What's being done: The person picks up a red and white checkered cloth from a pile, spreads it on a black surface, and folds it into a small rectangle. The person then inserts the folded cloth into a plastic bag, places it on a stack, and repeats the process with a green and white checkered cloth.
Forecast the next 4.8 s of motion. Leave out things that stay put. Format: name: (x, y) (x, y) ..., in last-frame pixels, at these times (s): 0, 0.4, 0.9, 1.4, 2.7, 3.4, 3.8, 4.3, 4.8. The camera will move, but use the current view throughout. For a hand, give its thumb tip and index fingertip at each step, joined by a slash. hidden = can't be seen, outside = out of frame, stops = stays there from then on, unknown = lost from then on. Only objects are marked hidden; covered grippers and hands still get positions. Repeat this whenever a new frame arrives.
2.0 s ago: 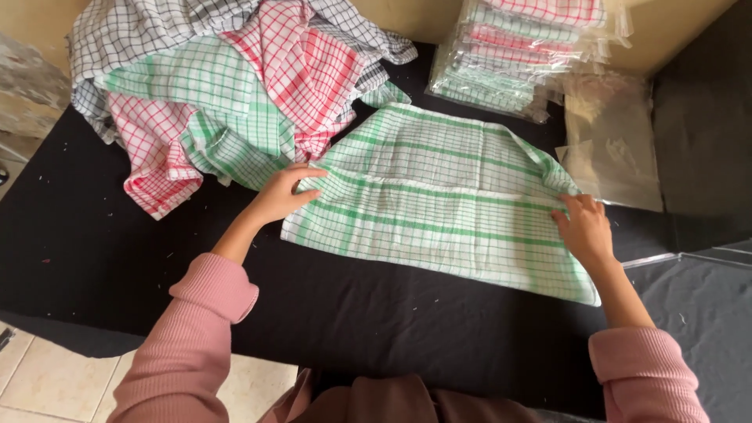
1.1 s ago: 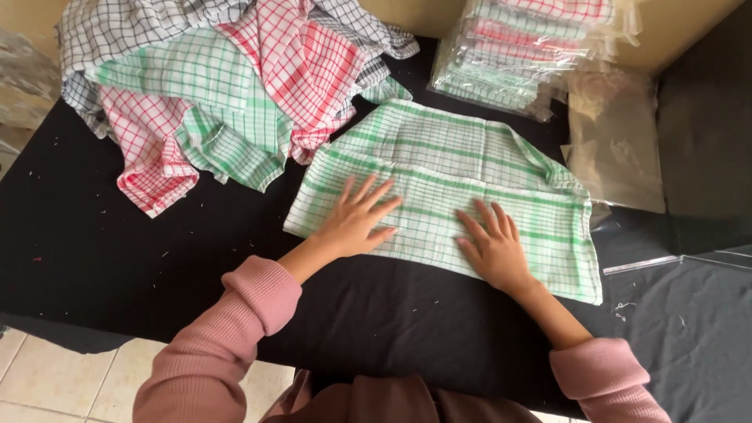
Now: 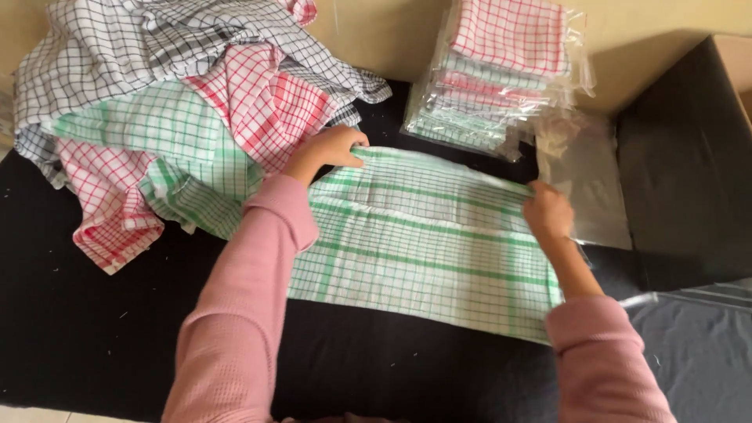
green and white checkered cloth: (423, 244) (428, 244) (421, 269) (418, 276) (417, 270) (422, 265) (411, 264) (415, 268) (415, 271)
left hand: (363, 165)/(366, 151) (334, 169)/(316, 158) (284, 217)/(285, 222) (268, 280)/(274, 270) (325, 245)/(306, 212) (291, 216)/(276, 228) (280, 226)/(269, 220) (277, 237)/(269, 239) (278, 239)/(266, 238)
right hand: (529, 199)/(530, 186) (591, 201)/(584, 186) (599, 271)/(577, 252) (572, 334)/(551, 324) (512, 266)/(518, 240) (559, 263)/(581, 288) (548, 255)/(560, 259) (559, 287)/(569, 270) (316, 263)/(319, 232)

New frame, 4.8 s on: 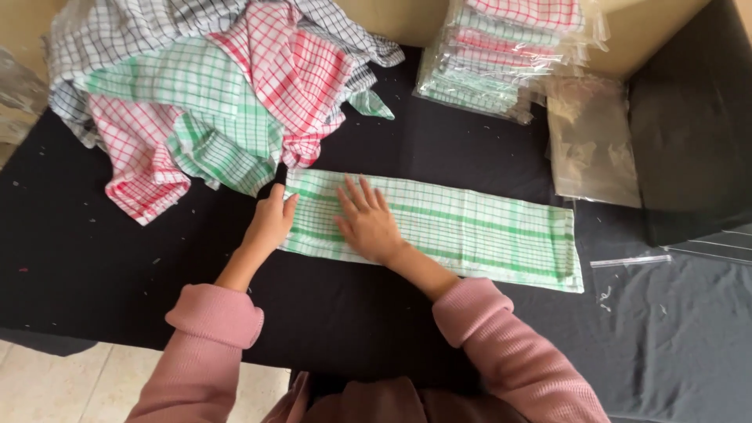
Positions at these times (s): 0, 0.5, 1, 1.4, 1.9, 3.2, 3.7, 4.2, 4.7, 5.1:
green and white checkered cloth: (430, 228) (426, 226) (430, 227) (472, 235) (473, 235) (477, 236) (476, 233) (496, 238) (507, 238) (510, 242)
left hand: (298, 197)/(286, 198) (292, 195)/(283, 197) (313, 187)/(300, 177) (414, 216)/(414, 196) (401, 240)/(411, 209) (413, 271)/(422, 252) (388, 219)/(369, 190) (432, 221)/(434, 190) (490, 248)/(490, 220) (474, 239)/(482, 222)
right hand: (335, 219)/(337, 189) (520, 225)/(531, 202) (445, 202)/(444, 178) (438, 180)/(408, 188) (435, 205)/(437, 204) (402, 220)/(393, 197) (425, 198)/(418, 177) (461, 200)/(450, 187) (496, 194)/(473, 204) (495, 214)/(494, 212)

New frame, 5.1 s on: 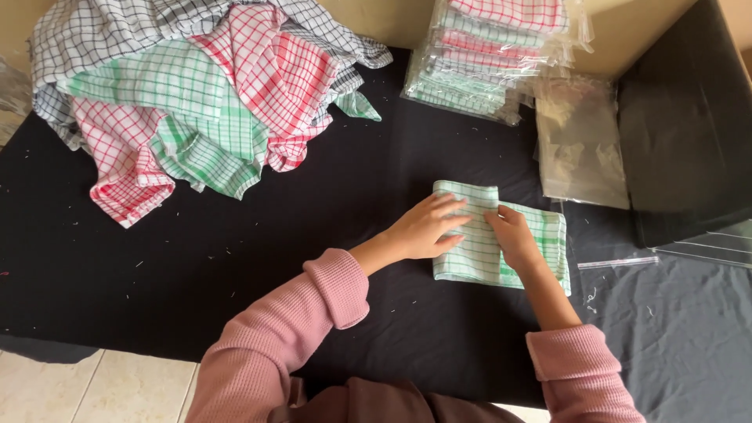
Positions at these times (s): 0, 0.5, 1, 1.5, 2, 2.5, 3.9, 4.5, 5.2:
green and white checkered cloth: (501, 240) (500, 241) (503, 238) (503, 239) (474, 236) (450, 234) (459, 241) (452, 242) (452, 242)
clear plastic bag: (603, 214) (603, 214) (603, 214) (603, 214) (603, 214) (603, 214) (603, 214) (523, 195) (411, 195)
left hand: (463, 237)/(472, 219) (462, 267)/(473, 234) (457, 287)/(472, 231) (459, 226)/(440, 203) (419, 243)/(419, 207) (453, 239)/(450, 209) (460, 273)/(466, 263) (386, 216)/(376, 185) (390, 220)/(399, 208)
right hand: (487, 213)/(485, 210) (488, 199)/(499, 197) (457, 207)/(470, 180) (462, 209)/(473, 194) (434, 219)/(440, 197) (457, 202)/(441, 196) (501, 203)/(508, 188) (528, 212)/(522, 209) (428, 405)/(387, 370)

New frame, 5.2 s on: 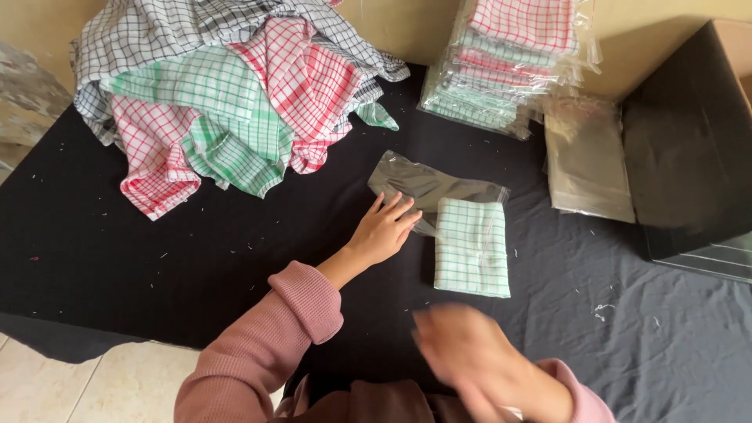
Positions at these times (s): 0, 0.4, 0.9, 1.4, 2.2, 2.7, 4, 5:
clear plastic bag: (437, 197) (423, 192) (425, 191) (424, 192) (423, 194) (418, 206) stops
left hand: (411, 224)/(419, 213) (406, 222)/(412, 205) (408, 221)/(413, 204) (407, 223)/(413, 205) (403, 209)/(406, 203) (398, 199)/(407, 193) (394, 197)/(400, 196) (357, 169)/(411, 186)

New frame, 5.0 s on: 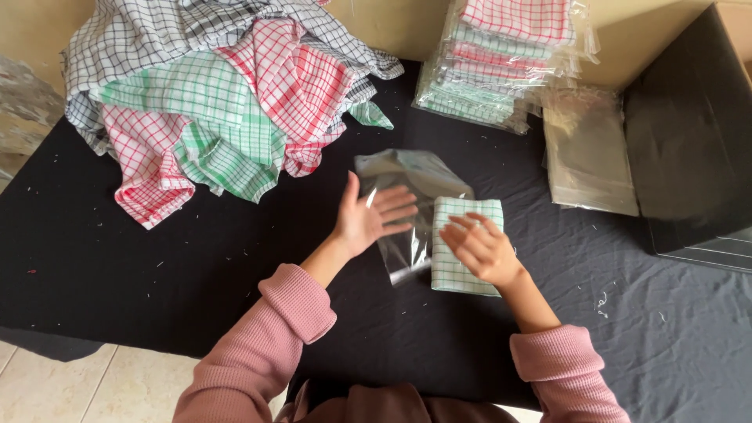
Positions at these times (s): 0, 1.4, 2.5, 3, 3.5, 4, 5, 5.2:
green and white checkered cloth: (468, 246) (468, 246) (468, 246) (468, 246) (469, 245) (474, 244) (430, 268) (430, 271)
clear plastic bag: (411, 209) (404, 222) (390, 188) (383, 185) (385, 185) (382, 176) (387, 162) (388, 166)
left hand: (349, 173)/(406, 188) (315, 141)/(362, 155) (351, 186)/(393, 154) (336, 174)/(382, 156) (332, 174)/(379, 148) (322, 172)/(370, 138) (330, 176)/(385, 129) (330, 182)/(397, 140)
right hand: (444, 231)/(443, 237) (408, 276)/(401, 227) (394, 239)/(392, 187) (423, 244)/(401, 219) (472, 220)/(491, 220) (495, 215)/(504, 200) (459, 213)/(445, 205) (457, 218)/(444, 213)

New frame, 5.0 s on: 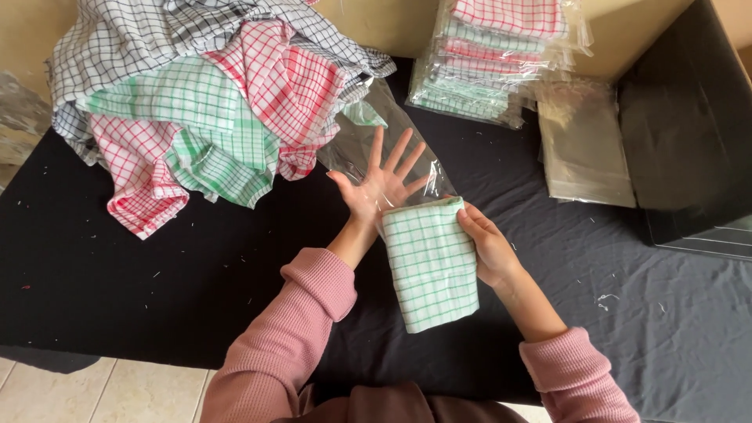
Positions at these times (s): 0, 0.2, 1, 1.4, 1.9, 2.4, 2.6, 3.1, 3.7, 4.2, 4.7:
green and white checkered cloth: (430, 264) (429, 267) (427, 270) (426, 260) (428, 263) (428, 258) (427, 256) (428, 236) (413, 194) (439, 207) (416, 200)
clear plastic bag: (383, 159) (384, 163) (383, 168) (386, 164) (396, 168) (397, 162) (398, 166) (417, 164) (384, 140) (383, 158) (395, 188)
left hand: (326, 175)/(380, 126) (326, 181)/(393, 137) (325, 173)/(394, 136) (365, 181)/(386, 155) (397, 218)/(407, 172) (392, 215)/(399, 168) (396, 217)/(397, 165) (415, 208)/(406, 191) (389, 175)/(381, 163) (407, 198)/(391, 185) (425, 221)/(409, 214)
right hand: (457, 208)/(443, 200) (455, 213)/(442, 208) (432, 232)/(433, 203) (455, 207)/(459, 193) (443, 223)/(460, 217) (454, 221)/(460, 215) (456, 221)/(471, 220) (451, 208)/(463, 222) (455, 207)/(435, 206) (476, 206)/(471, 211) (441, 212)/(442, 207)

